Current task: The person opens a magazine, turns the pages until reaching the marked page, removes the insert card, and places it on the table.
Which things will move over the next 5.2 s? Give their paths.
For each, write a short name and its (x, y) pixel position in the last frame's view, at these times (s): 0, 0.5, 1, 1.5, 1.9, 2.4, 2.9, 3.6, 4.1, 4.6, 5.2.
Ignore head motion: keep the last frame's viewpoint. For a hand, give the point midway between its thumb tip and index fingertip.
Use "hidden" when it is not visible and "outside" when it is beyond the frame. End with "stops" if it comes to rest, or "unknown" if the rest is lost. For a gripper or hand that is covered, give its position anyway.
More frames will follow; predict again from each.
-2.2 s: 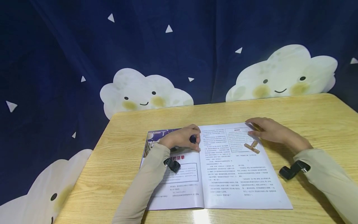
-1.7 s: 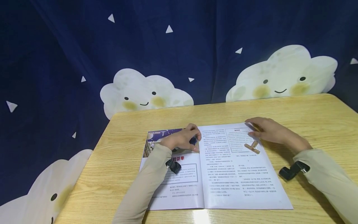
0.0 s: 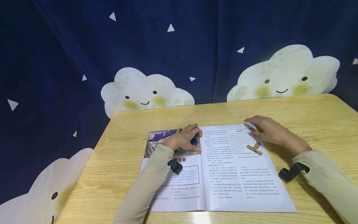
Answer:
left hand: (202, 144) (201, 143) (200, 142) (204, 138) (209, 134) (210, 134) (210, 134) (211, 131) (212, 136) (212, 140) (208, 141)
right hand: (248, 127) (249, 126) (249, 126) (250, 126) (251, 124) (254, 125) (253, 116) (248, 126) stops

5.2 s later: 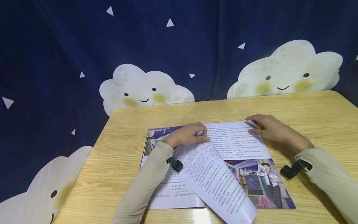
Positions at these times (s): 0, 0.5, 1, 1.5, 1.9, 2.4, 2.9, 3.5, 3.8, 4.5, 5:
right hand: (249, 125) (249, 125) (248, 125) (249, 125) (249, 125) (249, 126) (249, 125) (251, 120) (252, 119) (253, 121) (256, 124)

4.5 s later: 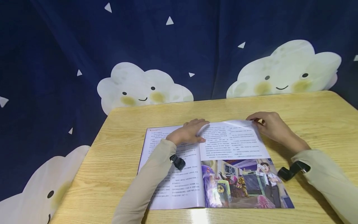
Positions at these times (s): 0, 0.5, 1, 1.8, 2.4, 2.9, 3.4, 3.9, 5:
left hand: (209, 131) (209, 130) (209, 130) (211, 127) (208, 131) (211, 132) (210, 134) (210, 136) (203, 147)

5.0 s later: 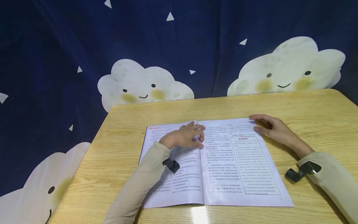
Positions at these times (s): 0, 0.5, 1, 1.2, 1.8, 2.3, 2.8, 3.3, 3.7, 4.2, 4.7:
left hand: (203, 145) (202, 145) (201, 144) (201, 144) (202, 144) (202, 143) (203, 143) (204, 141) (205, 140) (209, 137) (213, 132)

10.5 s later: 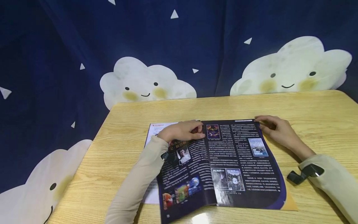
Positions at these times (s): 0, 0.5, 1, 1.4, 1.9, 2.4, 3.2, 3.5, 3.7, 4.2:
left hand: (203, 136) (200, 143) (200, 143) (200, 143) (200, 143) (200, 142) (205, 139) (209, 135) (213, 132) (214, 131)

